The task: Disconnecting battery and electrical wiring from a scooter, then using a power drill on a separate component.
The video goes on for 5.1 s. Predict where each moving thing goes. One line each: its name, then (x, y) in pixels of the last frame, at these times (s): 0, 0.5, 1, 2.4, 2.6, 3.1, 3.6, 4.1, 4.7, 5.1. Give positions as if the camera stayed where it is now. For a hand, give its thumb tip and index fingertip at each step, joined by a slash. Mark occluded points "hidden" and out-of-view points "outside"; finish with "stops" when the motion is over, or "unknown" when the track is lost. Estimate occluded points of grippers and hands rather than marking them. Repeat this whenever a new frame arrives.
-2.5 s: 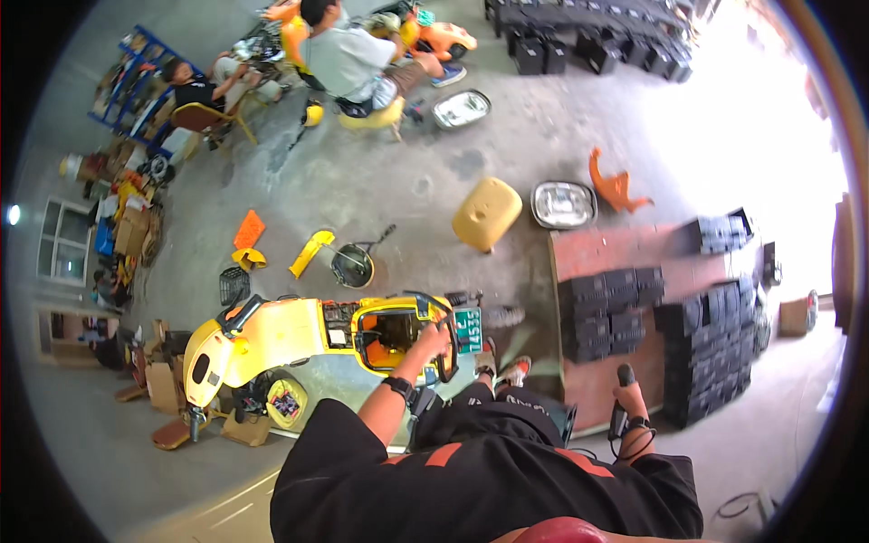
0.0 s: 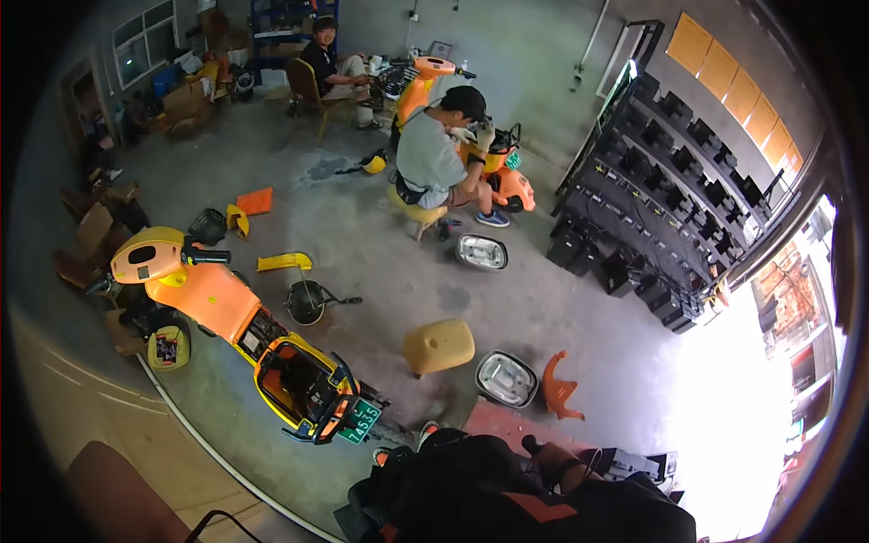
blue cordless power drill: (534, 448) (538, 445) (540, 380) (526, 313) (487, 271) (424, 222) (410, 220) (372, 258) (372, 275) (373, 277)
right hand: (529, 460)/(526, 452) (543, 461)/(540, 453) (544, 390)/(537, 385) (526, 330)/(531, 331) (486, 280)/(484, 277) (421, 227)/(414, 223) (409, 224)/(409, 221) (365, 260)/(366, 261) (366, 277)/(368, 278) (367, 279)/(371, 281)

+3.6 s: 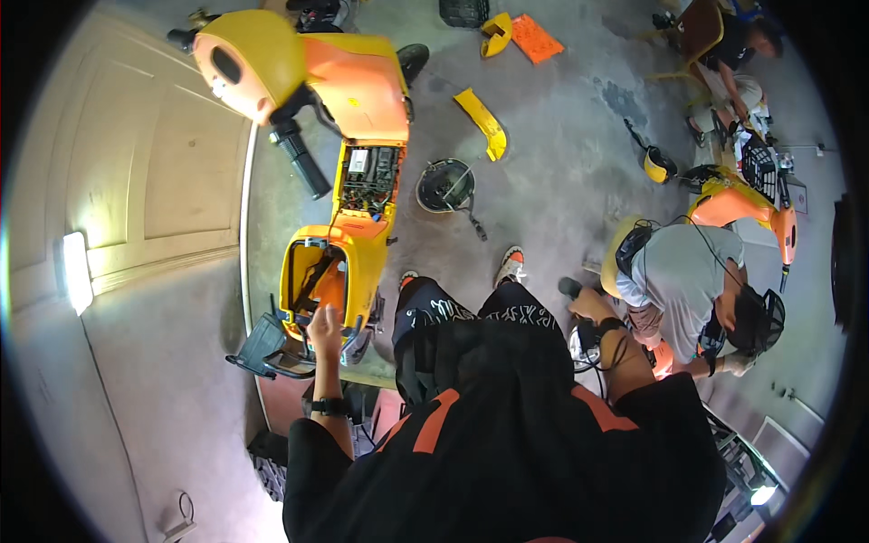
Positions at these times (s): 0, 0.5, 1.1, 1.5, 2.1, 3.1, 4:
blue cordless power drill: (578, 305) (522, 263) (503, 266) (502, 269) (498, 271) (503, 270) (509, 254)
yellow padded stool: (461, 351) (461, 351) (462, 359) (463, 361) (454, 361) (453, 361) (474, 320)
left hand: (336, 307)/(340, 313) (475, 321)/(476, 305) (456, 361)/(469, 346) (452, 364)/(464, 350) (434, 364)/(438, 342) (458, 367)/(465, 354) (468, 328)/(468, 309)
right hand: (572, 310)/(577, 302) (515, 254)/(517, 253) (499, 258)/(500, 259) (496, 261)/(498, 263) (492, 263)/(494, 266) (498, 261)/(500, 264) (507, 245)/(508, 246)

